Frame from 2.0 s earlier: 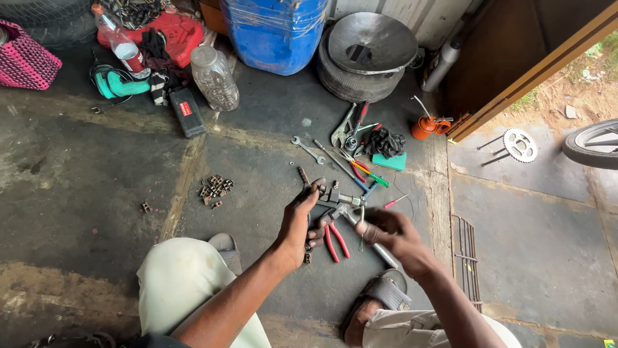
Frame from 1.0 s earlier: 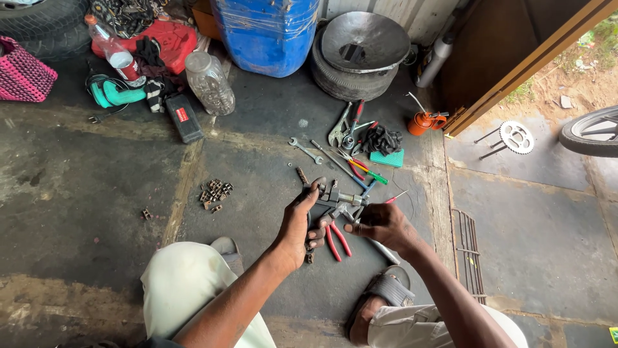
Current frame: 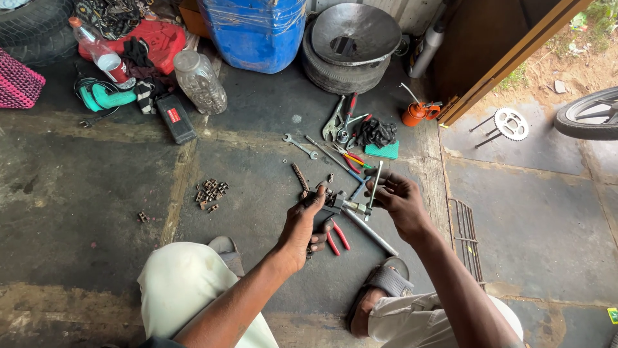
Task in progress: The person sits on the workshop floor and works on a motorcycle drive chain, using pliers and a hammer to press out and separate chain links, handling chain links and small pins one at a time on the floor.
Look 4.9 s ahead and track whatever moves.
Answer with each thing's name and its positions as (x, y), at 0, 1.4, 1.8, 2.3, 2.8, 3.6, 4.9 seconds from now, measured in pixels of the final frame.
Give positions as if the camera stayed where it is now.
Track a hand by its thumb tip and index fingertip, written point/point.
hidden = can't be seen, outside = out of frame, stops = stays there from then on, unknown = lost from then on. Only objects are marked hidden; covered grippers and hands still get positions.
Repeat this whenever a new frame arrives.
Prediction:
black chain breaker body: (326, 207) (307, 191) (308, 191) (307, 189) (313, 191) (322, 199) (314, 192)
silver chain breaker screw with sliding handle: (360, 209) (339, 188) (340, 188) (341, 186) (347, 189) (354, 199) (346, 190)
motorcycle drive chain: (306, 191) (303, 238) (303, 240) (303, 240) (306, 243) (307, 188) (309, 242)
left hand: (324, 189)/(326, 210) (305, 173)/(303, 188) (304, 175)/(302, 191) (303, 174)/(302, 190) (308, 176)/(310, 189) (321, 185)/(316, 199) (310, 178)/(312, 190)
right hand: (369, 185)/(365, 176) (398, 184)/(354, 199) (383, 193)/(345, 226) (374, 200)/(338, 244) (376, 186)/(337, 221) (422, 157)/(371, 169) (389, 189)/(343, 228)

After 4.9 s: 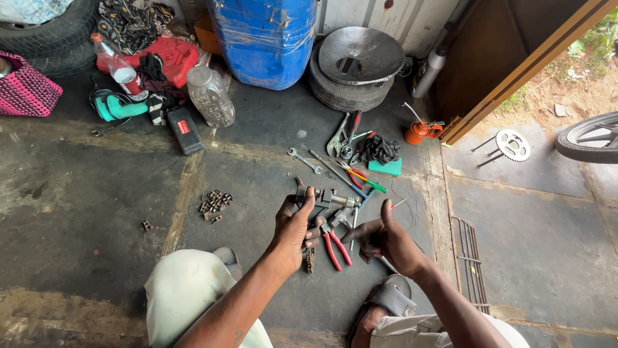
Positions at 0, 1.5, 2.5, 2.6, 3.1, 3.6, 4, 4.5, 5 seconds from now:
black chain breaker body: (316, 203) (329, 212) (322, 207) (322, 207) (323, 206) (329, 213) (329, 213) (323, 211) (326, 215)
silver chain breaker screw with sliding handle: (348, 202) (362, 216) (354, 207) (355, 208) (355, 208) (363, 214) (363, 217) (357, 211) (358, 215)
motorcycle drive chain: (310, 253) (313, 202) (313, 256) (313, 256) (314, 257) (312, 203) (313, 202) (311, 196) (315, 198)
left hand: (313, 189)/(314, 201) (328, 200)/(323, 216) (321, 196)/(318, 212) (322, 197)/(319, 212) (320, 196)/(319, 212) (329, 200)/(321, 217) (329, 200)/(324, 218) (321, 199)/(317, 215) (325, 202)/(322, 216)
right hand: (390, 202)/(344, 240) (429, 182)/(371, 193) (388, 211)/(358, 258) (383, 211)/(352, 258) (375, 209)/(348, 254) (402, 186)/(354, 212) (431, 178)/(373, 187) (408, 192)/(372, 190) (365, 213)/(361, 197)

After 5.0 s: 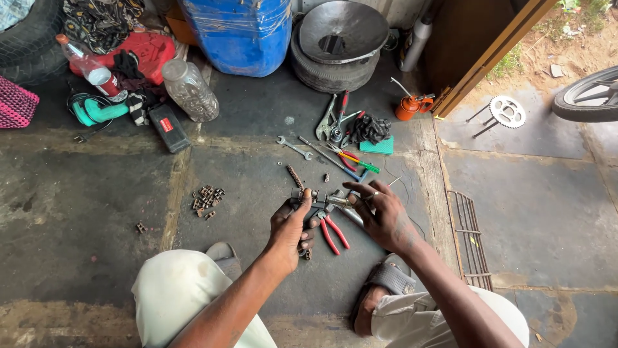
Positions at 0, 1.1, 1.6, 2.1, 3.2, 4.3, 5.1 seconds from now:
black chain breaker body: (313, 205) (320, 206) (324, 210) (318, 210) hidden (286, 213) (286, 213)
silver chain breaker screw with sliding handle: (345, 202) (399, 187) (355, 215) (389, 220) (376, 228) (354, 219) hidden
motorcycle drive chain: (300, 189) (297, 196) (303, 198) (339, 214) (321, 227) (307, 210) (304, 210)
left hand: (310, 192)/(309, 206) (324, 201)/(319, 217) (336, 210)/(329, 225) (347, 227)/(332, 197) (311, 228)/(300, 216) (323, 219)/(323, 233) (310, 220)/(310, 237)
right hand: (351, 200)/(346, 183) (391, 170)/(387, 187) (341, 222)/(340, 207) (361, 194)/(370, 212) (347, 205)/(350, 217) (346, 209)/(346, 217) (350, 157)/(353, 153)

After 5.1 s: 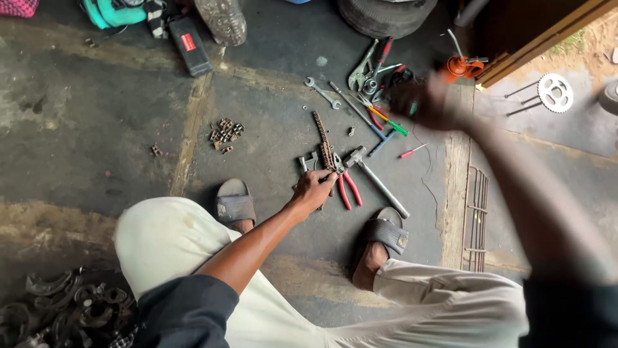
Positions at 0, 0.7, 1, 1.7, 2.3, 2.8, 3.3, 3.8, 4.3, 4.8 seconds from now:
motorcycle drive chain: (329, 163) (326, 151) (330, 153) (313, 160) (300, 187) (307, 143) (312, 145) (304, 142) (308, 144) (310, 146)
large red-handled combination pliers: hidden hidden hidden hidden (361, 182) (346, 182) (357, 181) (359, 179) (359, 173) (361, 169)
left hand: (334, 175)/(330, 191) (344, 179)/(348, 178) (342, 176)/(345, 183) (348, 167)/(353, 168) (315, 149)/(316, 153) (320, 149)/(321, 142) (324, 155)/(330, 143) (325, 150)/(331, 137) (327, 150)/(323, 150) (329, 154)/(323, 149)
right hand: (394, 115)/(399, 112) (336, 196)/(348, 182) (337, 201)/(348, 199) unknown

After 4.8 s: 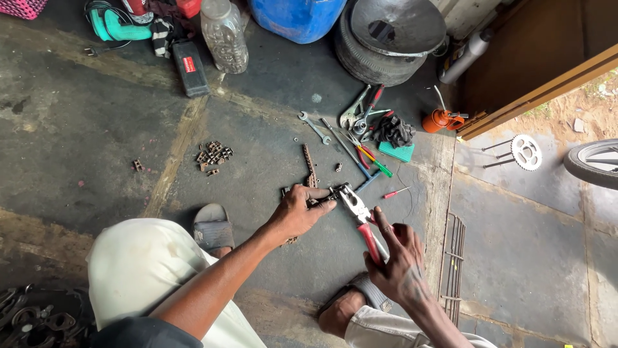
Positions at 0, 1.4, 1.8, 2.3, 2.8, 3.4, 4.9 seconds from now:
motorcycle drive chain: (316, 194) (320, 190) (325, 198) (327, 203) (326, 203) (326, 202) (333, 199)
large red-handled combination pliers: (365, 224) (357, 230) (355, 231) (374, 224) (376, 218) (368, 217) (359, 236)
left hand: (334, 205)/(327, 198) (338, 202)/(333, 187) (341, 207)/(332, 197) (348, 218)/(338, 205) (348, 218)/(338, 208) (360, 229)/(336, 198) (361, 236)/(328, 213)
right hand: (368, 258)/(378, 209) (354, 270)/(347, 251) (351, 261)/(356, 229) (371, 240)/(380, 203) (378, 232)/(384, 195) (379, 241)/(388, 193) (355, 273)/(351, 239)

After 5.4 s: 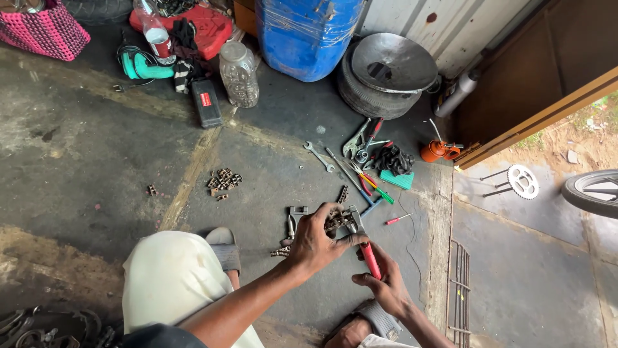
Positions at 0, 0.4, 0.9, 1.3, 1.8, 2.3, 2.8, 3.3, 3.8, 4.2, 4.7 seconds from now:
motorcycle drive chain: (335, 221) (335, 221) (340, 222) (337, 218) (329, 217) (328, 222) (327, 221) (322, 224) (323, 225) (324, 224) (328, 221)
large red-handled combination pliers: (365, 246) (362, 245) (374, 236) (384, 233) (377, 242) (377, 249) (378, 254) (374, 262) (364, 259) stops
left hand: (366, 242)/(343, 211) (358, 233)/(345, 210) (357, 228)/(351, 220) (354, 224)/(350, 211) (340, 228)/(322, 219) (339, 246)/(336, 230) (342, 254)/(336, 226) (342, 266)/(336, 237) (337, 254)/(324, 236) (333, 246)/(322, 238) (331, 243)/(325, 226)
right hand: (356, 280)/(363, 240) (356, 260)/(365, 229) (370, 256)/(377, 220) (376, 253)/(381, 225) (377, 262)/(367, 258) (400, 275)/(387, 231) (404, 279)/(387, 241) (391, 279)/(381, 249) (380, 284)/(385, 261) (375, 289)/(383, 269) (379, 296)/(380, 278)

